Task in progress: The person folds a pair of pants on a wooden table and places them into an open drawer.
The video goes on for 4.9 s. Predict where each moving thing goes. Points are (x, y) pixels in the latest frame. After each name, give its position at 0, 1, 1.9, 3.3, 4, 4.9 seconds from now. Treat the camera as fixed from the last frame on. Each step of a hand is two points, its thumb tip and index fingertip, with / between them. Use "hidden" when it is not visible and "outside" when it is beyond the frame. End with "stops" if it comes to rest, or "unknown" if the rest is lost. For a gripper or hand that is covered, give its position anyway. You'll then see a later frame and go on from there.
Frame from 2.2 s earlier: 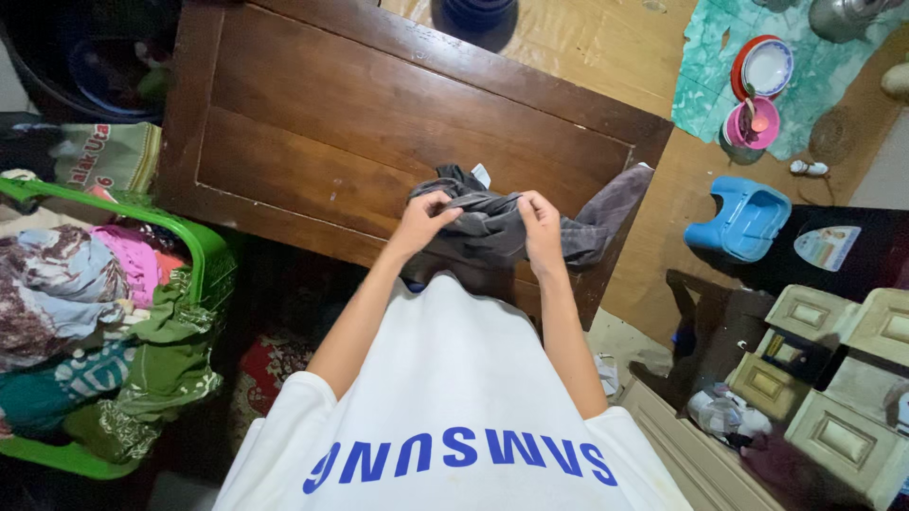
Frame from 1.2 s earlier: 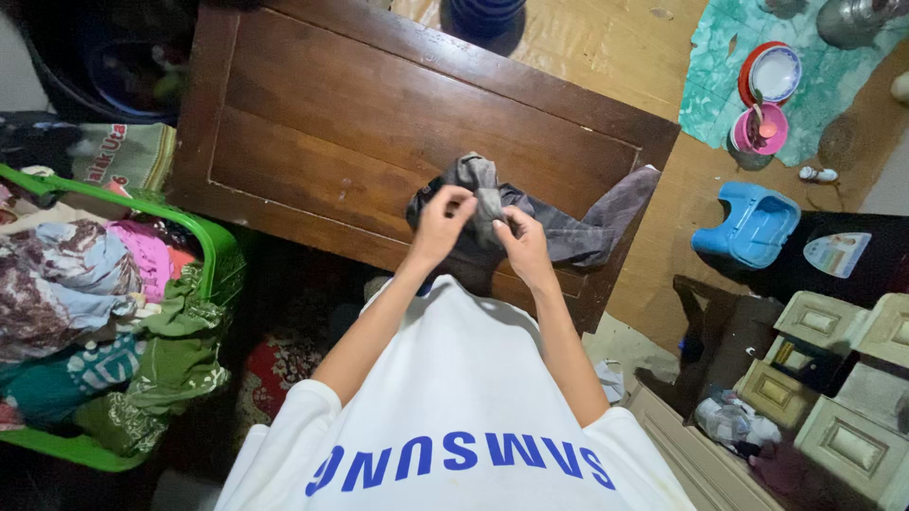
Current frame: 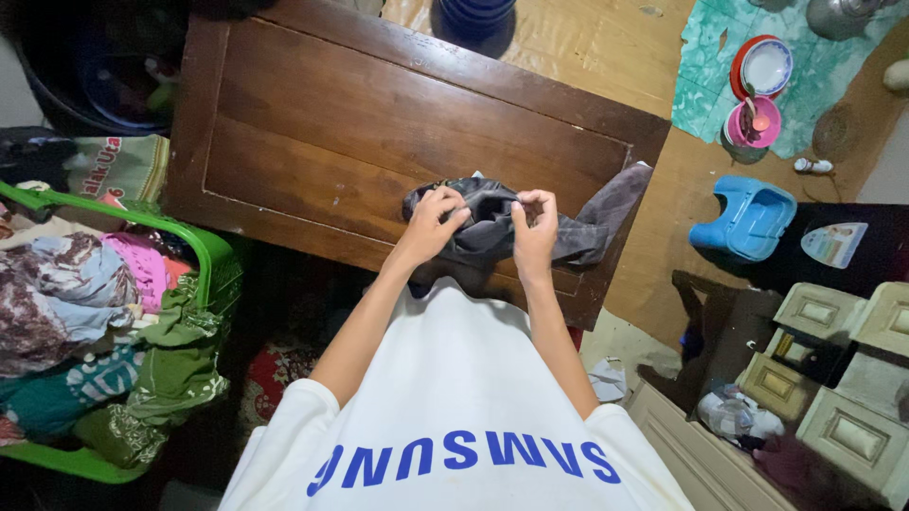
left hand: (466, 214)/(463, 209) (464, 209)/(462, 200) (465, 218)/(468, 213) (470, 210)/(472, 214) (488, 223)/(492, 201) (474, 193)/(469, 189)
right hand: (515, 202)/(523, 200) (519, 212)/(514, 207) (533, 212)/(530, 199) (498, 235)/(515, 205) (510, 232)/(509, 218) (514, 224)/(516, 216)

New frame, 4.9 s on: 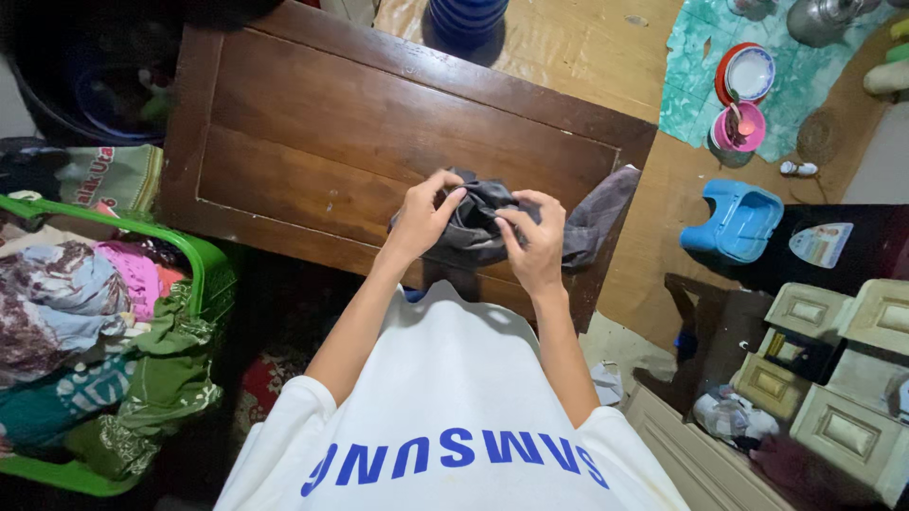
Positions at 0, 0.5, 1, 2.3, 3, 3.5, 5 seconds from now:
left hand: (461, 194)/(457, 190) (472, 226)/(476, 214) (484, 228)/(481, 203) (470, 234)/(468, 224) (467, 219)/(465, 213) (435, 183)/(434, 181) (455, 215)/(455, 217)
right hand: (501, 223)/(503, 216) (546, 204)/(543, 200) (533, 211)/(530, 208) (602, 238)/(521, 214) (515, 215)/(519, 205) (532, 227)/(529, 210) (474, 250)/(484, 216)

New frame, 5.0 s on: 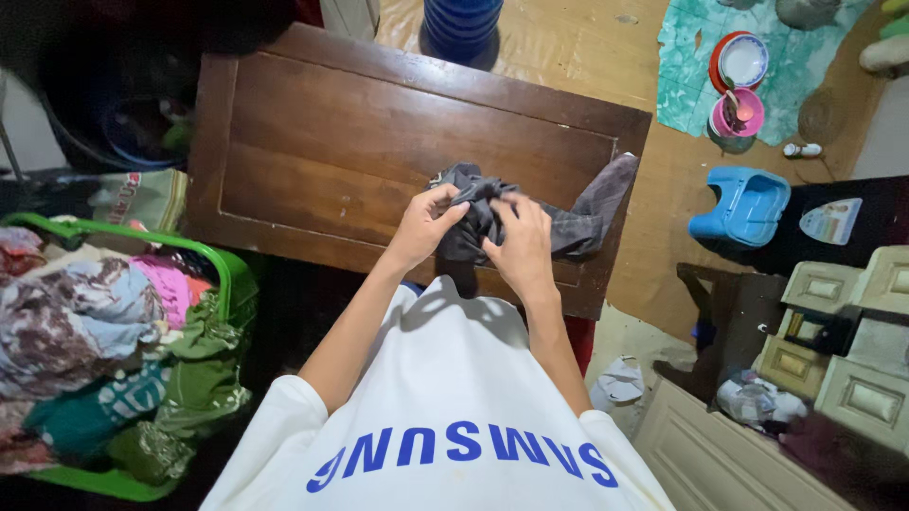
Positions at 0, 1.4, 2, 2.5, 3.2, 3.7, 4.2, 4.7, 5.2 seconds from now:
dark gray pants: (486, 220) (444, 168) (456, 165) (447, 170) (439, 181) (431, 175) (429, 182) (425, 172) (424, 176)
left hand: (465, 208)/(466, 209) (401, 167)/(411, 155) (414, 184)/(416, 163) (356, 134)/(341, 140) (404, 147)/(404, 151) (394, 157)/(396, 162) (398, 159)/(413, 153) (381, 132)/(386, 124) (393, 137)/(392, 145)
right hand: (486, 241)/(493, 207) (471, 176)/(462, 175) (485, 167)/(477, 172) (520, 170)/(512, 171) (450, 182)/(449, 190) (420, 176)/(437, 155) (430, 167)/(429, 149) (447, 165)/(446, 154) (429, 183)/(426, 170)

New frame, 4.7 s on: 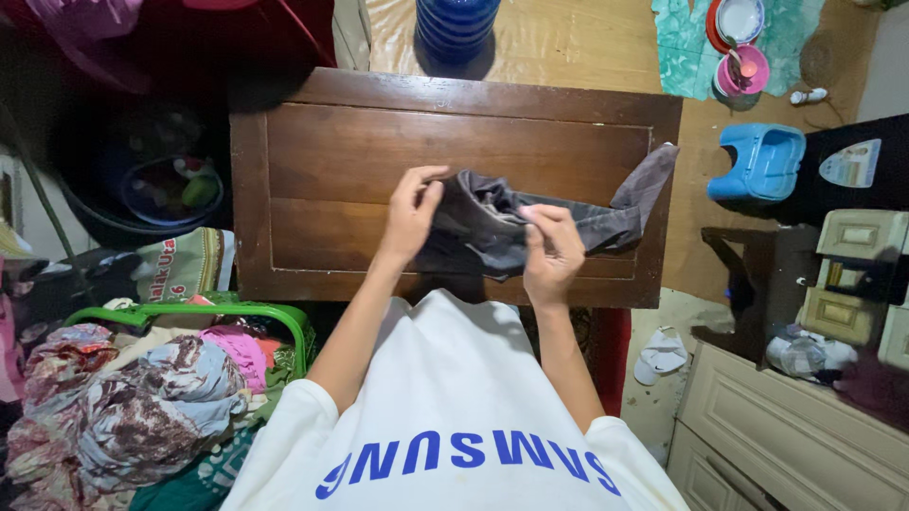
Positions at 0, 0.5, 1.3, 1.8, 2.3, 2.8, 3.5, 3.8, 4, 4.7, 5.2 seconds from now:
left hand: (438, 186)/(440, 177) (456, 193)/(453, 199) (462, 203)/(467, 204) (476, 220)/(468, 203) (480, 229)/(473, 223) (474, 221)/(450, 231) (466, 194)/(458, 218) (455, 187)/(457, 204) (446, 195)/(472, 197) (480, 215)/(475, 199) (464, 196)/(465, 206)
right hand: (527, 220)/(525, 210) (508, 239)/(504, 227) (483, 240)/(491, 218) (528, 210)/(520, 219) (545, 213)/(531, 213) (576, 230)/(530, 216) (485, 241)/(499, 226) (491, 234)/(498, 220) (506, 228)/(508, 218) (518, 229)/(516, 217) (516, 230)/(507, 217)

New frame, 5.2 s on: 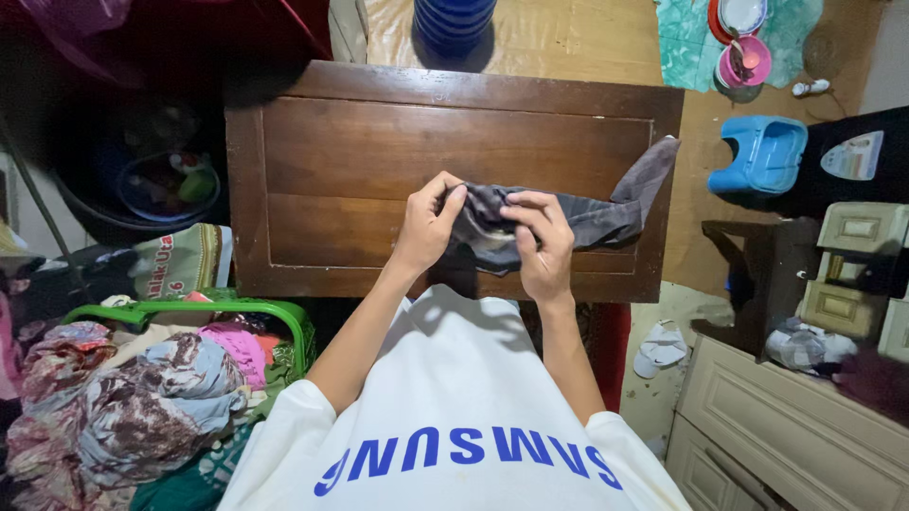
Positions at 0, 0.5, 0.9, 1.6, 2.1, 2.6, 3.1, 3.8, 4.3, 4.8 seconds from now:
dark gray pants: (500, 223) (506, 221) (502, 223) (500, 223) (502, 223) (498, 220) (502, 221) (486, 219) (482, 141) (492, 206)
left hand: (462, 189)/(463, 199) (468, 194)/(463, 185) (474, 199)/(470, 197) (466, 192)/(466, 200) (467, 190)/(466, 212) (446, 173)/(464, 195) (462, 223)/(466, 212) (402, 241)/(375, 219) (364, 159)/(359, 163) (397, 226)/(381, 227)
right hand: (516, 223)/(506, 210) (531, 210)/(527, 205) (514, 222)/(514, 212) (506, 225)/(507, 221) (499, 233)/(508, 230) (493, 242)/(493, 229) (530, 221)/(529, 214) (512, 235)/(533, 211) (573, 178)/(585, 164) (535, 238)/(551, 229)

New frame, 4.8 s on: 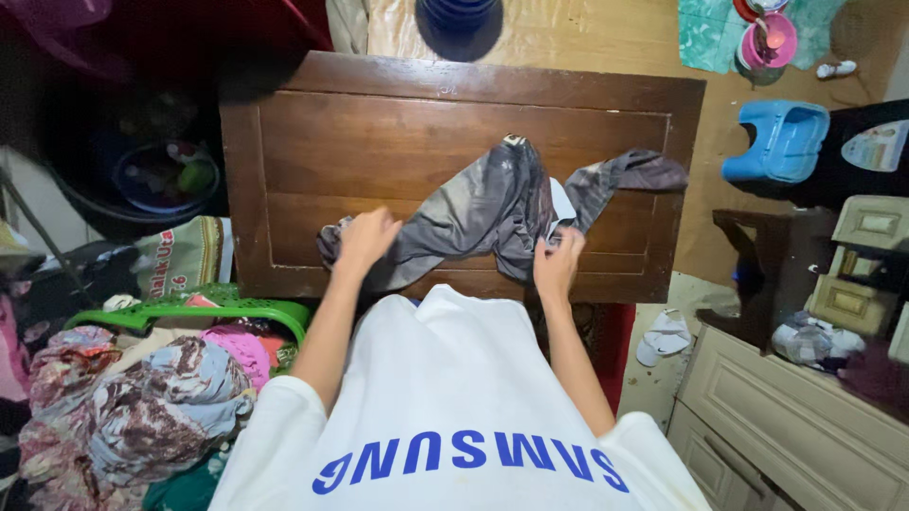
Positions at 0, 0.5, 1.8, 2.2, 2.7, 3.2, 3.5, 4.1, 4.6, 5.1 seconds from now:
dark gray pants: (497, 206) (501, 206) (540, 232) (529, 235) (600, 153) (646, 132) (507, 164) (463, 135) (392, 155) (389, 163)
left hand: (399, 225)/(384, 225) (472, 218)/(467, 213) (478, 213)/(477, 204) (440, 214)/(438, 220) (532, 94)/(556, 61) (497, 123)/(528, 100) (378, 199)/(389, 186) (446, 224)/(407, 193) (334, 223)/(277, 205) (355, 256)/(295, 218)
right hand: (540, 240)/(558, 230) (547, 227)/(546, 223) (612, 251)/(615, 256) (625, 228)/(628, 216) (755, 144)/(744, 129) (690, 239)/(682, 229) (519, 285)/(511, 270) (493, 194)/(503, 157) (432, 253)/(428, 249) (451, 214)/(475, 177)

